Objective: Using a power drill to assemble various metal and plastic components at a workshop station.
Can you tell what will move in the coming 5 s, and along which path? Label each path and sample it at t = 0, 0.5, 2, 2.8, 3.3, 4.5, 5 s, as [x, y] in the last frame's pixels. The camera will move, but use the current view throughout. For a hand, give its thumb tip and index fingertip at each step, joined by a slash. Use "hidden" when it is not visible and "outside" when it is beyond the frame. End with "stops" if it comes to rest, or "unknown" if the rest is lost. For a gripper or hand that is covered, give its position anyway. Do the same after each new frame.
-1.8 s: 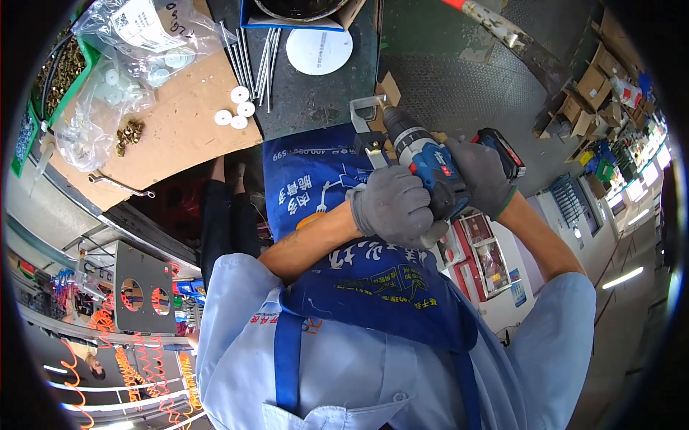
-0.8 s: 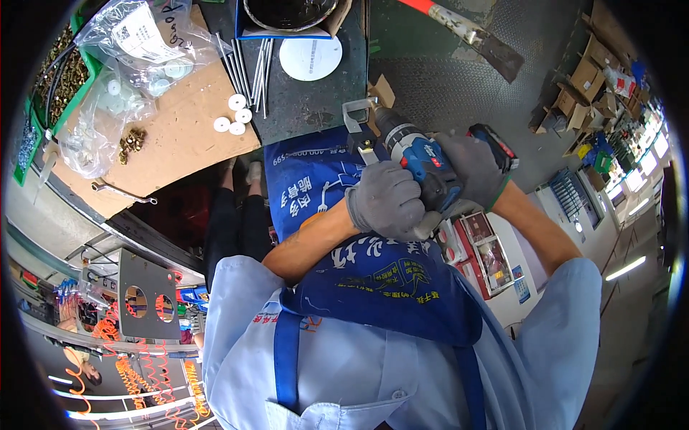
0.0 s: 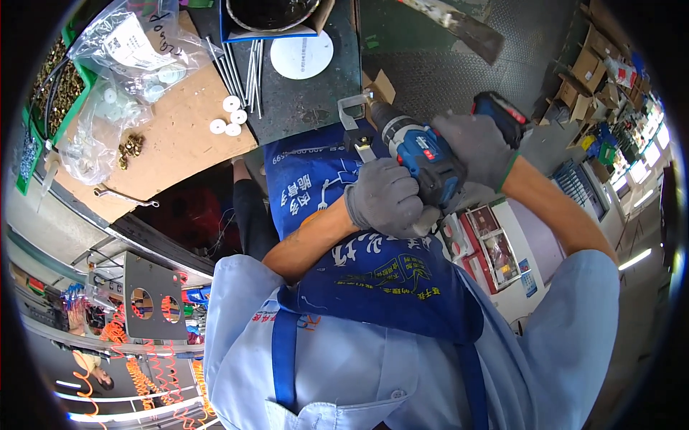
blue cordless power drill: [421, 155] [420, 155] [412, 157] [409, 178] [505, 228] [515, 225] [513, 213]
bent metal bracket assembly: [357, 137] [358, 136] [382, 139] [378, 171] [372, 160] [342, 102] [359, 112]
left hand: [419, 210]/[403, 209] [426, 207]/[402, 210] [400, 182]/[382, 189] [371, 200]/[375, 174] [369, 170]/[368, 160] [342, 110]/[341, 86] [373, 119]/[365, 106]
right hand: [437, 160]/[439, 132] [437, 161]/[438, 132] [412, 186]/[420, 158] [395, 200]/[404, 184] [477, 248]/[476, 223] [485, 244]/[489, 224] [486, 233]/[481, 207]

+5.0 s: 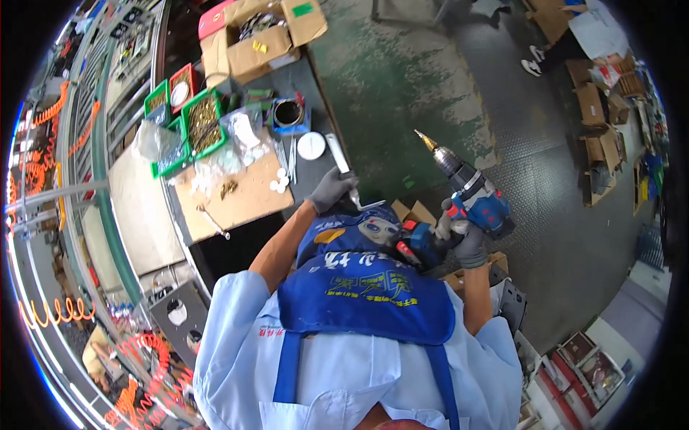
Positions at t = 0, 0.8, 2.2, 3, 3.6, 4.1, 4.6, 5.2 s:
blue cordless power drill: [475, 195] [434, 221] [424, 232] [409, 242] [421, 236] [397, 204] [391, 192] [392, 187]
bent metal bracket assembly: [348, 180] [355, 190] [361, 191] [346, 186] [358, 201] [356, 196] [354, 191] [355, 189]
left hand: [356, 182]/[353, 178] [347, 169]/[353, 176] [381, 200]/[376, 200] [363, 206]/[358, 197] [369, 213]/[361, 205] [363, 199]/[356, 193] [355, 195]/[350, 189] [355, 194]/[347, 179]
right hand: [458, 225]/[444, 206] [422, 252]/[423, 242] [413, 256]/[418, 244] [403, 260]/[407, 244] [413, 264]/[417, 247] [395, 228]/[400, 214] [393, 213]/[391, 201] [391, 208]/[393, 199]

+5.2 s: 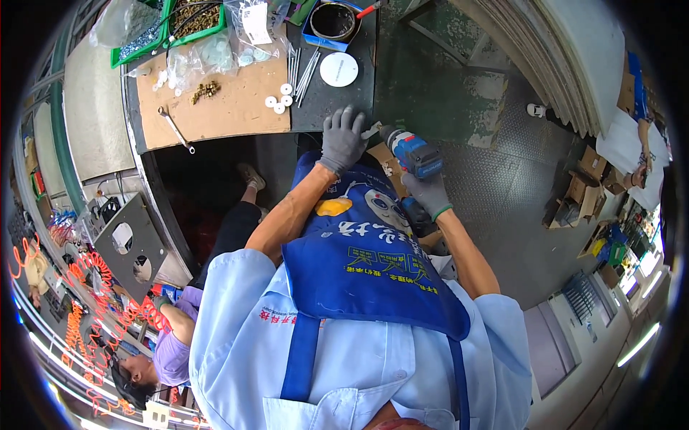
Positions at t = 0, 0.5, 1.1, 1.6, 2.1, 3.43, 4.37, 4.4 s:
left hand: [364, 138]/[362, 118] [375, 136]/[360, 97] [379, 133]/[360, 97] [370, 138]/[360, 103] [377, 129]/[358, 103] [364, 123]/[359, 100] stops

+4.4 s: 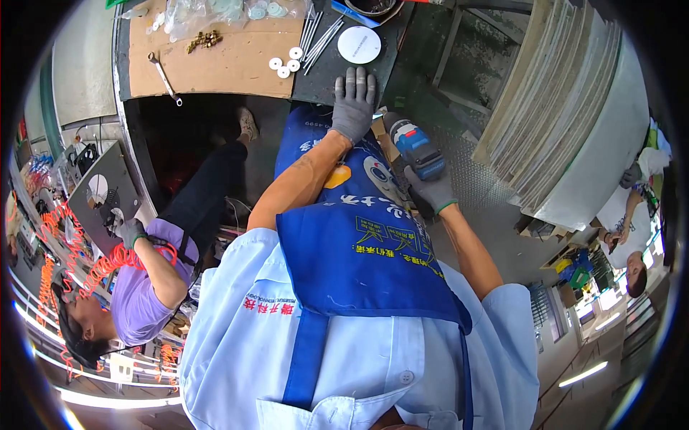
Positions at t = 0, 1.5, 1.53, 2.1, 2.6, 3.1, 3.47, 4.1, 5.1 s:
blue cordless power drill: [415, 147] [406, 140] [407, 139] [408, 159] [458, 198] [479, 244] [475, 246] [465, 249] [459, 228]
bent metal bracket assembly: [377, 115] [374, 111] [375, 111] [367, 112] [418, 134] [434, 166] [436, 190] [439, 210] [441, 225]
left hand: [375, 103]/[371, 75] [381, 101]/[370, 71] [380, 101]/[370, 71] [365, 109]/[365, 97] [433, 113]/[432, 108] [495, 124]/[492, 132] [496, 154]/[490, 162] [492, 182]/[486, 185] [506, 189]/[488, 194]
right hand: [402, 168]/[410, 157] [396, 165]/[402, 150] [395, 165]/[401, 150] [394, 178]/[407, 165] [427, 212]/[435, 203] [449, 250]/[447, 248] [441, 252]/[441, 249] [435, 259]/[435, 257] [428, 241]/[431, 230]

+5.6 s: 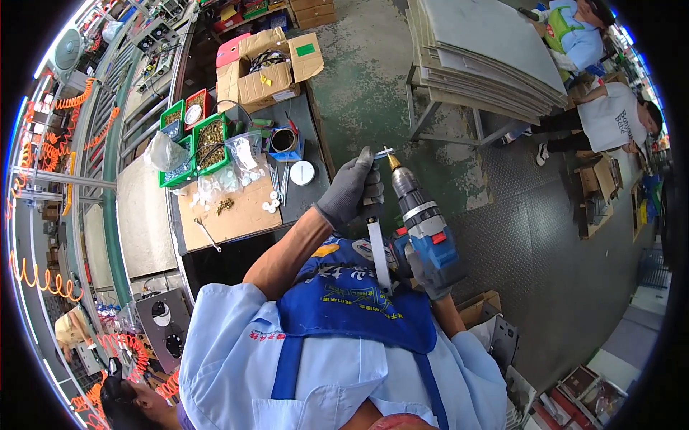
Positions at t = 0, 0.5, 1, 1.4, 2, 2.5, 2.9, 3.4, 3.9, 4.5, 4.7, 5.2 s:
blue cordless power drill: [425, 225] [429, 224] [423, 219] [419, 224] [405, 233] [416, 224] [425, 217] [425, 220] [407, 225] [413, 227] [418, 221] [421, 219]
left hand: [370, 147]/[368, 174] [376, 142]/[375, 164] [376, 137]/[376, 163] [368, 141]/[374, 159] [361, 152]/[371, 181] [362, 147]/[370, 171] [360, 145]/[366, 170] [369, 142]/[375, 168] [365, 140]/[370, 166] [370, 142]/[371, 167] stops
right hand: [406, 252]/[410, 243] [402, 251]/[410, 236] [413, 235]/[417, 226] [398, 250]/[414, 228] [412, 238]/[413, 223] [401, 242]/[402, 236] [426, 231]/[413, 225] [399, 246]/[401, 239] [416, 229]/[417, 212] [413, 235]/[415, 216] [418, 233]/[411, 223] [424, 233]/[413, 226]

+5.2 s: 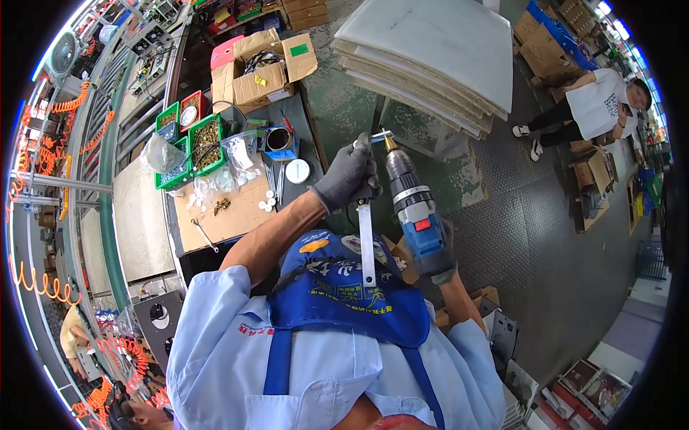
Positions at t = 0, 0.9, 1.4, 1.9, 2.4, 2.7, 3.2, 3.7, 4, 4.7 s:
blue cordless power drill: [417, 211] [427, 203] [426, 199] [422, 215] [425, 221] [424, 228] [416, 237] [419, 255] [458, 260] [450, 318]
bent metal bracket assembly: [363, 200] [361, 194] [365, 188] [339, 167] [333, 157] [333, 186] [324, 204] [334, 198] [394, 162] [452, 197]
left hand: [364, 132]/[371, 160] [360, 127]/[368, 154] [358, 120]/[364, 144] [327, 110]/[335, 125] [336, 146]/[340, 153] [337, 192]/[330, 192] [337, 214]/[329, 206] [346, 208]/[334, 204] [405, 175]/[384, 167] [453, 206]/[441, 190]
right hand: [420, 225]/[409, 218] [401, 226]/[403, 210] [401, 227]/[401, 221] [403, 241]/[399, 236] [407, 249]/[404, 232] [406, 263]/[407, 254] [412, 278]/[413, 255] [417, 285]/[418, 264] [445, 281]/[451, 254] [407, 315]/[413, 305]

